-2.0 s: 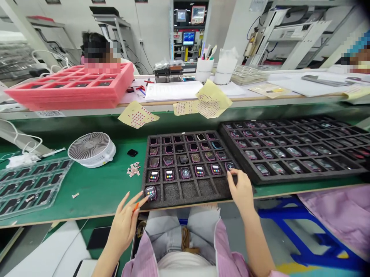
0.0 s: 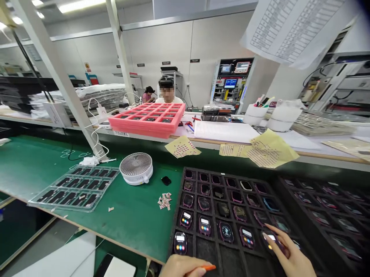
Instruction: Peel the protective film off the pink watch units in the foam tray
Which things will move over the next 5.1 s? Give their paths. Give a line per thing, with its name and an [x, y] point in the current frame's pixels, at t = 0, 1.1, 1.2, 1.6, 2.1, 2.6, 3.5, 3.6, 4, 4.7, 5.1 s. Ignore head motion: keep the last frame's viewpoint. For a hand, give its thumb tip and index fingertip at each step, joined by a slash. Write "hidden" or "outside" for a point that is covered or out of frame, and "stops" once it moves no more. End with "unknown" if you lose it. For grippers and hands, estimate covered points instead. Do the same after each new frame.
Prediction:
orange pry tool: hidden [252, 242] [249, 241] [237, 244] [236, 234] [181, 211] [174, 212] [185, 216] [243, 233] [250, 241] [248, 238]
pink watch unit: [270, 241] [263, 242] [259, 242] [245, 243] [250, 242] [275, 237] [275, 246] stops
pink watch unit: [313, 259] [313, 259] [313, 259] [313, 259] [313, 259] [313, 259] [296, 242] [295, 240] [258, 238] [266, 242] [262, 241]
right hand: [267, 238]/[269, 229] [255, 224]/[255, 231] [251, 224]/[251, 231] [238, 225]/[234, 230] [246, 227]/[242, 229] [270, 229]/[267, 227] [289, 235]/[294, 231] [287, 233]/[289, 225] [248, 217]/[247, 222] [256, 221]/[255, 227] [252, 222]/[251, 232]

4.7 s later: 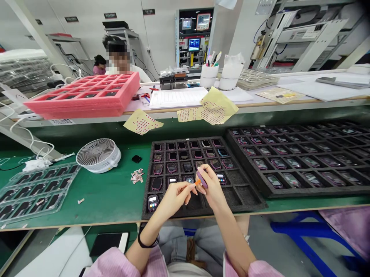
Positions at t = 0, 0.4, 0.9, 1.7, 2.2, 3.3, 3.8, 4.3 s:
orange pry tool: [197, 183] [196, 181] [154, 181] [122, 191] [124, 193] [159, 201] [161, 201] [157, 195]
pink watch unit: [202, 179] [201, 180] [222, 170] [231, 176] [235, 180] stops
pink watch unit: [153, 203] [153, 203] [153, 203] [153, 203] [150, 205] [164, 198] stops
left hand: [195, 184]/[197, 196] [193, 183]/[195, 195] [160, 179]/[157, 189] [125, 191]/[126, 192] [123, 195]/[127, 192] [157, 204]/[163, 215] [156, 206]/[163, 217] [161, 195]/[162, 206]
right hand: [198, 168]/[201, 172] [197, 169]/[199, 176] [217, 167]/[219, 168] [210, 177]/[211, 176] [144, 204]/[150, 205] [159, 187]/[162, 187] [158, 189]/[158, 186] [161, 186]/[165, 186]

